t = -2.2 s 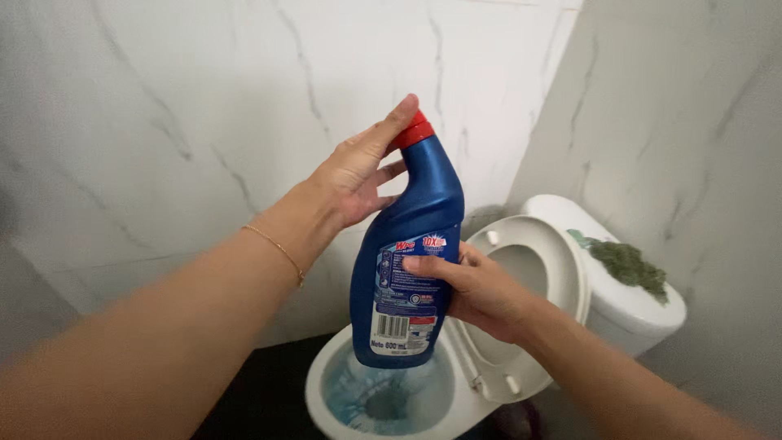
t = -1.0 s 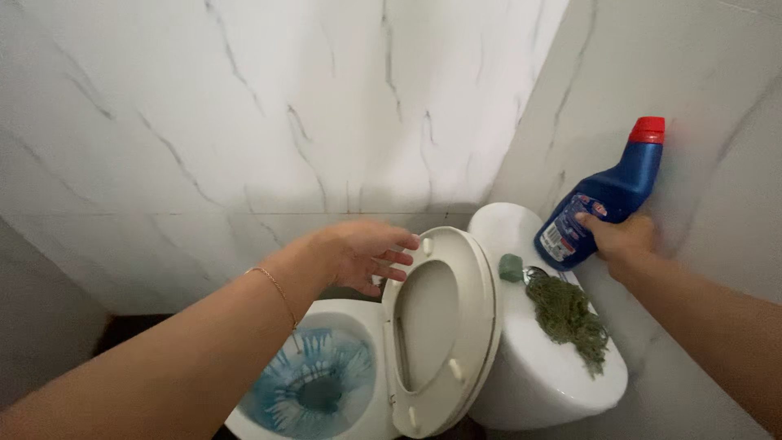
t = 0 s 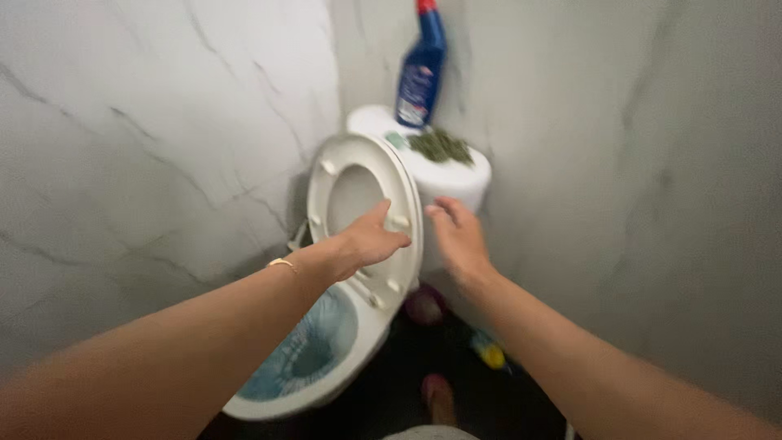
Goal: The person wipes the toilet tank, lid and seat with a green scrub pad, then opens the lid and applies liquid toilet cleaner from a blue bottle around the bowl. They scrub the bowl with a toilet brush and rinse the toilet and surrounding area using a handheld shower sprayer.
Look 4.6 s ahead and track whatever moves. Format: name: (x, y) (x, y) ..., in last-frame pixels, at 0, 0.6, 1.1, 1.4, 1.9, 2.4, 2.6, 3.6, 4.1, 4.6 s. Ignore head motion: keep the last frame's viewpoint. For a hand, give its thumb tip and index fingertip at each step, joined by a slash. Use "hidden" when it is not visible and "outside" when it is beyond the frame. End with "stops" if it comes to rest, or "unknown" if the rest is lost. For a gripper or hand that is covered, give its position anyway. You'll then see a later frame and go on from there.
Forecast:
white toilet brush with black bristles: hidden outside outside outside outside outside outside (567, 426) outside (644, 406)
left hand: (410, 237)/(393, 202) (506, 352)/(498, 294) outside/(588, 370) outside/(585, 423) outside/(515, 420) outside/(488, 411) outside/(486, 408) outside/(521, 387) outside/(612, 412) (511, 376)/(498, 329)
right hand: (435, 207)/(438, 199) (544, 363)/(541, 331) outside/(678, 412) outside outside outside outside (567, 436)/(554, 417) outside (645, 406)/(631, 392)

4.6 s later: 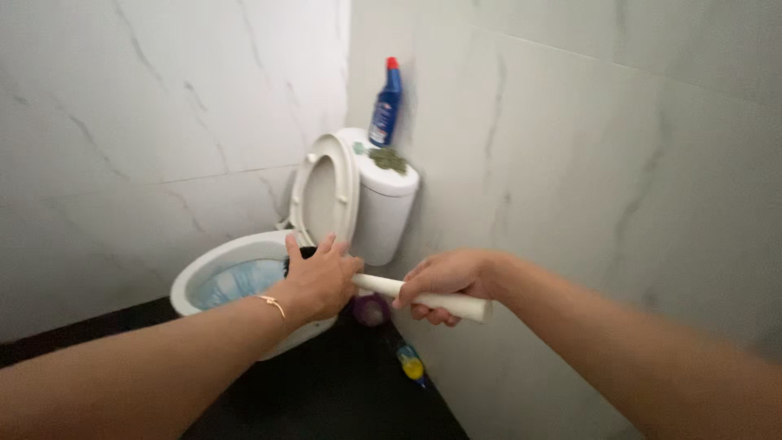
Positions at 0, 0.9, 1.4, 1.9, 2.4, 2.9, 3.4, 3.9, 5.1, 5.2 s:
white toilet brush with black bristles: (381, 286) (260, 208) (268, 206) (262, 250) (293, 281) (232, 323) (223, 320) (228, 316) (245, 272) (244, 279)
left hand: (351, 293)/(359, 271) (262, 197)/(268, 219) (239, 192)/(240, 207) (133, 251)/(124, 265) (120, 271)/(118, 278) (128, 284)/(126, 289) (143, 277)/(142, 277) (178, 257)/(179, 250) (172, 267)/(172, 254) (171, 268)/(167, 255)
right hand: (398, 306)/(403, 307) (277, 218)/(271, 228) (281, 212)/(284, 222) (271, 252)/(279, 257) (298, 285)/(302, 287) (247, 332)/(252, 335) (235, 323)/(244, 332) (238, 330)/(241, 326) (252, 286)/(258, 283) (248, 293)/(254, 290)

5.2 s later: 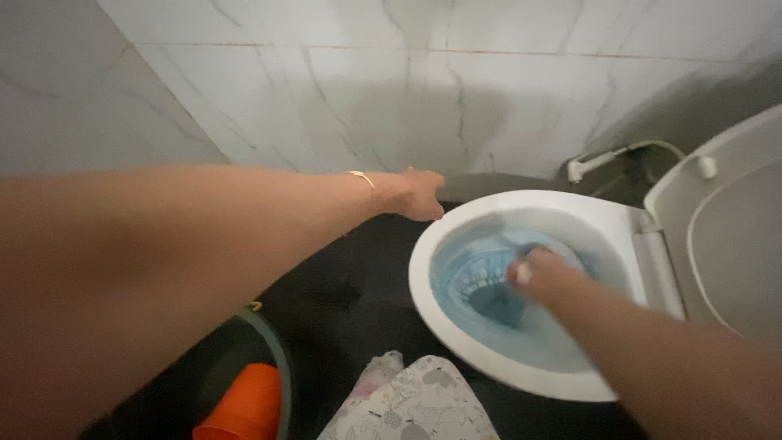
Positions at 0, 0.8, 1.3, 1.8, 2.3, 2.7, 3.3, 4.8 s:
white toilet brush with black bristles: (524, 265) (480, 285) (502, 247) (587, 364) (577, 349) (526, 337) (590, 366) hidden
white toilet seat ring: (731, 244) (731, 244) (731, 244) (731, 244) (731, 244) (731, 244) (731, 244) outside
left hand: (438, 216)/(437, 183) (431, 225)/(427, 193) (427, 210)/(422, 192) (420, 213)/(415, 193) (416, 221)/(416, 191) (403, 238)/(401, 207) (429, 230)/(428, 200) outside
right hand: (520, 286)/(529, 283) (478, 289)/(481, 291) (510, 270)/(512, 263) (569, 379)/(578, 380) (562, 374)/(576, 379) (520, 350)/(532, 356) (558, 371)/(573, 387) unknown

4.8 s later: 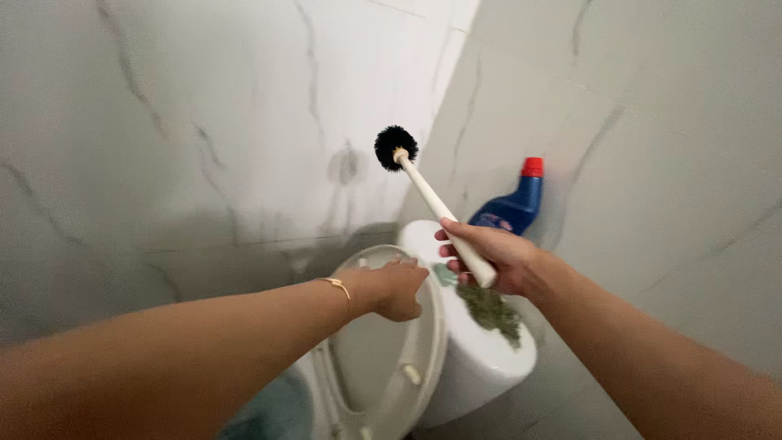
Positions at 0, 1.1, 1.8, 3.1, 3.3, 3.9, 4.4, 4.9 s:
white toilet brush with black bristles: (430, 199) (374, 193) (293, 233) (360, 333) (367, 337) (363, 385) (356, 379) (356, 379)
white toilet seat ring: (376, 342) (243, 388) (215, 404) hidden hidden hidden hidden hidden
white toilet lid: (385, 342) (378, 326) (300, 349) (237, 412) stops
left hand: (410, 308)/(420, 275) outside/(143, 407) outside/(187, 429) (307, 364)/(300, 329) (311, 355)/(309, 329) (309, 399)/(307, 371) (290, 403)/(289, 372) (366, 342)/(354, 337)
right hand: (444, 219)/(438, 241) (378, 232)/(389, 235) (309, 260)/(309, 267) (375, 335)/(375, 351) (381, 345)/(386, 356) (377, 404)/(389, 398) (363, 409)/(383, 392) (456, 271)/(465, 264)

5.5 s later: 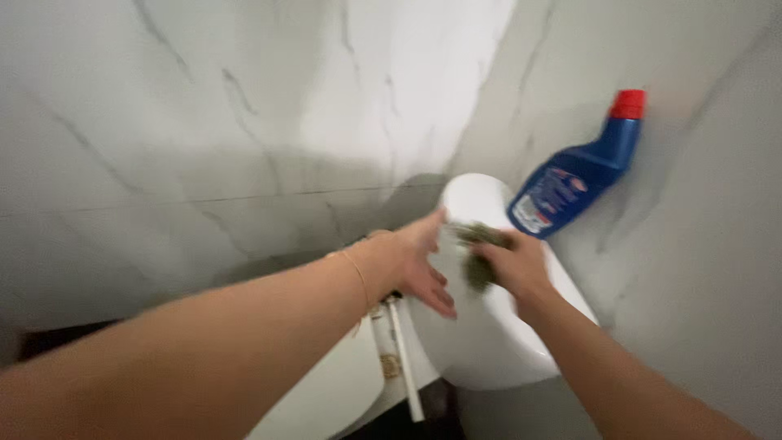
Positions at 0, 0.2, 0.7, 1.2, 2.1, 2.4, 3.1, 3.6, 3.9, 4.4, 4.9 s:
green mesh scrub pad: (481, 254) (447, 234) (379, 194) (250, 178) outside outside outside outside (77, 218) (227, 187) (307, 206)
small green soap bar: hidden hidden hidden hidden hidden hidden outside outside (37, 174) (231, 172) (341, 171)
left hand: (442, 211)/(435, 251) (432, 193)/(467, 214) (374, 161)/(383, 176) (218, 162)/(257, 162) outside outside outside outside/(3, 130) (75, 116)/(97, 127) (208, 156)/(240, 137) (301, 168)/(306, 169)
right hand: (478, 250)/(483, 244) (457, 213)/(445, 207) (473, 251)/(471, 237) (430, 210)/(444, 222) unknown

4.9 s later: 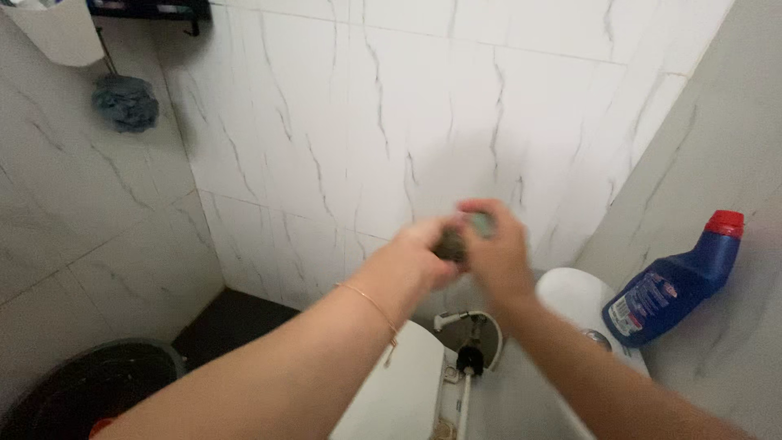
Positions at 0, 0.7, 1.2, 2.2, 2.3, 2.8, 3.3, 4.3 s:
green mesh scrub pad: (450, 244) (415, 271) (383, 291) hidden hidden hidden outside outside
left hand: (452, 227)/(455, 229) (426, 245)/(430, 254) (377, 273)/(392, 274) unknown
right hand: (460, 222)/(461, 209) (605, 369)/(607, 369) (375, 254)/(363, 270) unknown

